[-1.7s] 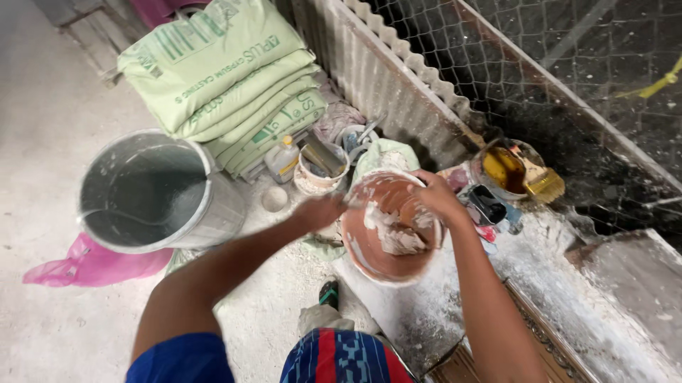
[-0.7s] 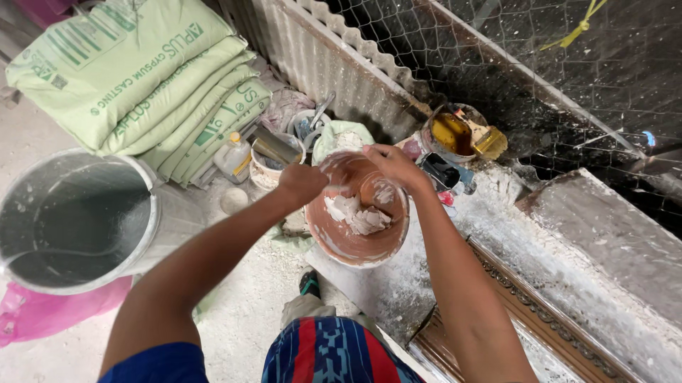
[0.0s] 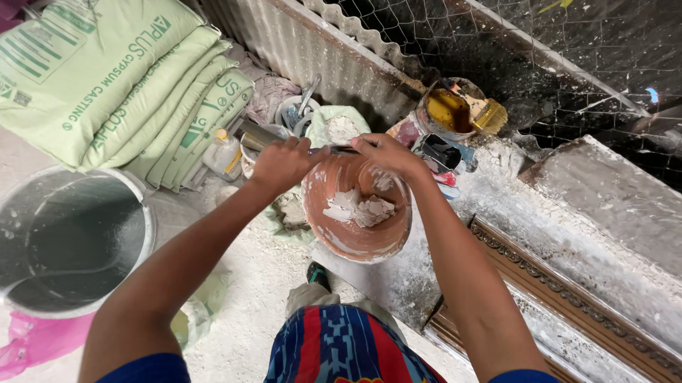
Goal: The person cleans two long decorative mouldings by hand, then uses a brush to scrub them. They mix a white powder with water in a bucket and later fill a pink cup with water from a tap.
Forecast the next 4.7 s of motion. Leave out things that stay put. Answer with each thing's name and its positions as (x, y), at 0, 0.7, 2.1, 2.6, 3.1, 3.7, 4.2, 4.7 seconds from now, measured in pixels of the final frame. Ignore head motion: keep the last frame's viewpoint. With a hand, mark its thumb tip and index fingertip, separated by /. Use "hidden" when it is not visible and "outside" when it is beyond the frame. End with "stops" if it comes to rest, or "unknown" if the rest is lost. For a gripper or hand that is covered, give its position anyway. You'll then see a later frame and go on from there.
orange plastic bucket: (357, 204) (366, 195) (390, 224) (378, 245) (362, 220) (365, 218) (372, 214) (361, 212)
metal scraper with purple handle: (330, 150) (273, 149) (405, 240) (379, 220) (390, 266) (376, 267) (374, 270) (361, 266)
left hand: (297, 169)/(319, 156) (298, 179)/(292, 172) (396, 252)/(417, 238) (370, 235)/(382, 212) (381, 287)/(379, 283) (375, 293)/(370, 271) (352, 292)/(354, 268) (337, 283)/(341, 248)
right hand: (352, 143)/(354, 146) (392, 138)/(389, 141) (453, 191)/(435, 195) (417, 217)/(421, 199) (402, 210)/(400, 192) (409, 208)/(416, 186) (420, 213)/(429, 195) (410, 208)/(409, 178)

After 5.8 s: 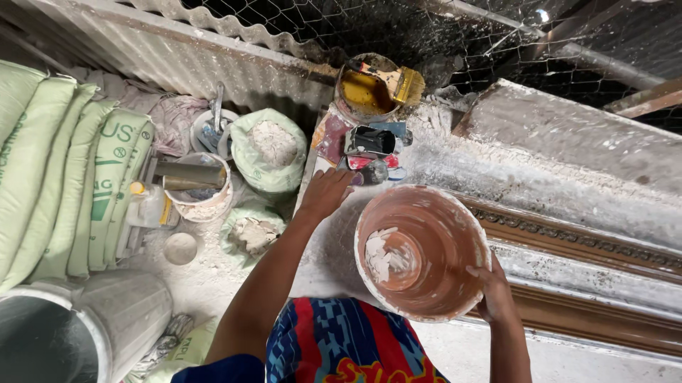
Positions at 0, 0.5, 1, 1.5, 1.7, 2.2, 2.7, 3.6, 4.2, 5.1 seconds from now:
orange plastic bucket: (422, 252) (286, 268) (224, 240) (255, 190) (306, 192) (369, 233) (366, 251) (359, 253) (347, 239) (338, 226)
metal scraper with purple handle: (364, 174) (384, 189) stops
wide paintbrush with yellow bristles: (396, 82) (396, 82) (396, 82) (396, 82) (396, 82) (396, 82) (390, 89) (387, 67) (259, 221) (333, 262)
left hand: (350, 192)/(351, 174) (243, 265)/(257, 253) (160, 305)/(172, 280) (285, 257)/(262, 222) (218, 226)/(202, 191) (304, 166)/(322, 177) (395, 75)/(382, 84) (386, 82)/(391, 70) (269, 211)/(268, 187) (340, 259)/(336, 248)
right hand: (470, 267)/(475, 243) (353, 198)/(334, 196) (283, 199)/(266, 208) (319, 187)/(298, 183) (386, 176)/(365, 165) (417, 252)/(412, 235) (421, 253)/(414, 237) (414, 247)/(408, 237) (396, 263)/(396, 229) (381, 269)/(391, 229)

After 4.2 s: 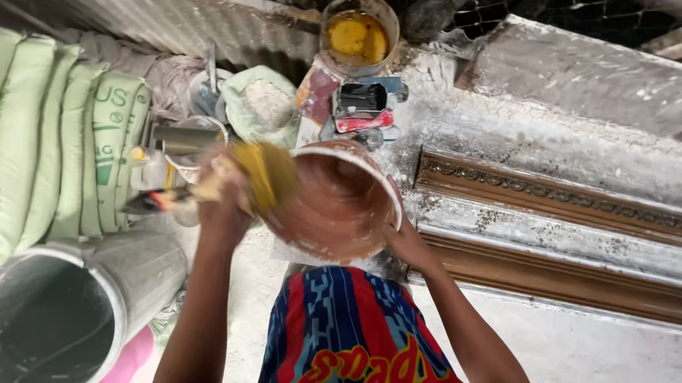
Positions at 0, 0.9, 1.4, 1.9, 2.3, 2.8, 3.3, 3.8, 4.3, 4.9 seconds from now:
orange plastic bucket: (336, 202) (327, 189) (332, 189) (322, 183) (315, 183) (322, 183) (328, 181) (335, 187) (333, 188) (337, 206)
wide paintbrush with yellow bristles: (226, 184) (322, 226) (334, 202) (317, 205) (315, 224) (325, 200) (336, 231) (323, 216) (324, 210) (335, 209)
left hand: (236, 173)/(236, 148) (329, 223)/(325, 211) (333, 202)/(322, 199) (323, 201)/(316, 196) (317, 217)/(316, 212) (345, 193)/(339, 181) (344, 221)/(342, 209) (340, 220)/(338, 214) (340, 214)/(327, 203) (359, 215)/(357, 190)
right hand: (387, 226)/(388, 191) (373, 233)/(382, 192) (386, 228)/(389, 179) (367, 233)/(382, 191) (359, 233)/(379, 192) (359, 225)/(379, 182) (367, 230)/(388, 194) (378, 235)/(391, 185) (370, 242)/(391, 203) (388, 209)/(404, 178)

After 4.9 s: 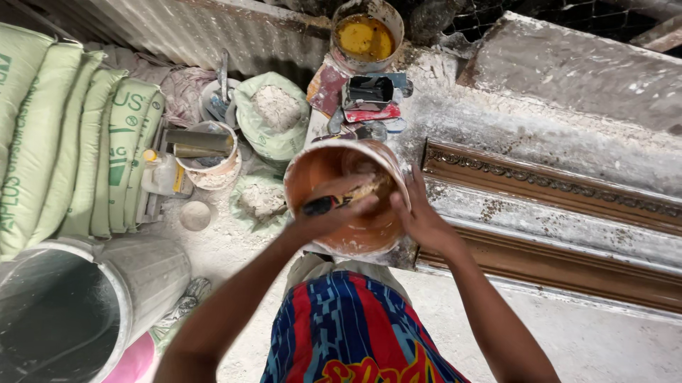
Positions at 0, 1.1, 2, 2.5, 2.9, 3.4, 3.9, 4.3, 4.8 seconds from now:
orange plastic bucket: (347, 197) (335, 200) (328, 185) (326, 183) (331, 179) (337, 189) (378, 208) (374, 216) (380, 205)
wide paintbrush with yellow bristles: (346, 197) (333, 210) (332, 180) (304, 167) (307, 164) (320, 151) (349, 37) (385, 36) (386, 33)
left hand: (370, 202)/(367, 180) (353, 199)/(360, 192) (325, 177)/(326, 170) (301, 168)/(307, 153) (301, 174)/(323, 142) (323, 149)/(331, 149) (362, 45)/(364, 43) (391, 40)/(389, 44) (338, 178)/(329, 174)
right hand: (397, 197)/(411, 171) (339, 161)/(330, 143) (334, 137)/(331, 126) (318, 131)/(317, 124) (335, 118)/(331, 116) (370, 147)/(358, 144) (421, 216)/(424, 202) (420, 226)/(422, 217) (423, 218)/(420, 206)

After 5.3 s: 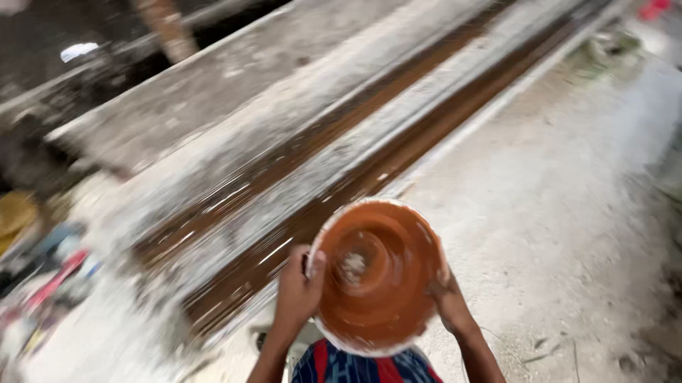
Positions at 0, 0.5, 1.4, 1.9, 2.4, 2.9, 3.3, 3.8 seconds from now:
orange plastic bucket: (376, 276) (551, 228) outside outside outside outside outside outside
left hand: (322, 257)/(316, 256) (522, 180)/(511, 176) outside outside outside outside outside outside
right hand: (428, 286)/(425, 263) (574, 268)/(583, 247) outside outside outside outside outside outside

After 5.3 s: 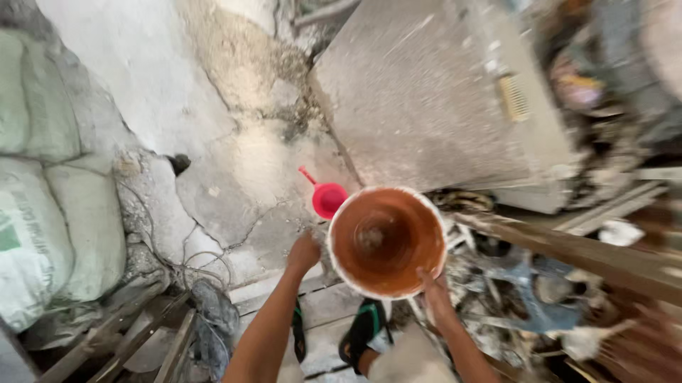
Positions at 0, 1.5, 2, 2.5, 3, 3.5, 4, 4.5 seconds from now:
orange plastic bucket: (387, 243) (323, 196) stops
pink cup with handle: (329, 200) (410, 211) (443, 250) (448, 255) stops
left hand: (319, 237)/(312, 231) (385, 211)/(375, 210) (420, 254)/(413, 250) (425, 255)/(417, 253) (426, 252)/(416, 248) (425, 251)/(408, 248) stops
right hand: (420, 272)/(436, 260) (461, 276)/(464, 255) (468, 256)/(481, 250) (473, 259)/(475, 251) (477, 269)/(481, 252) stops

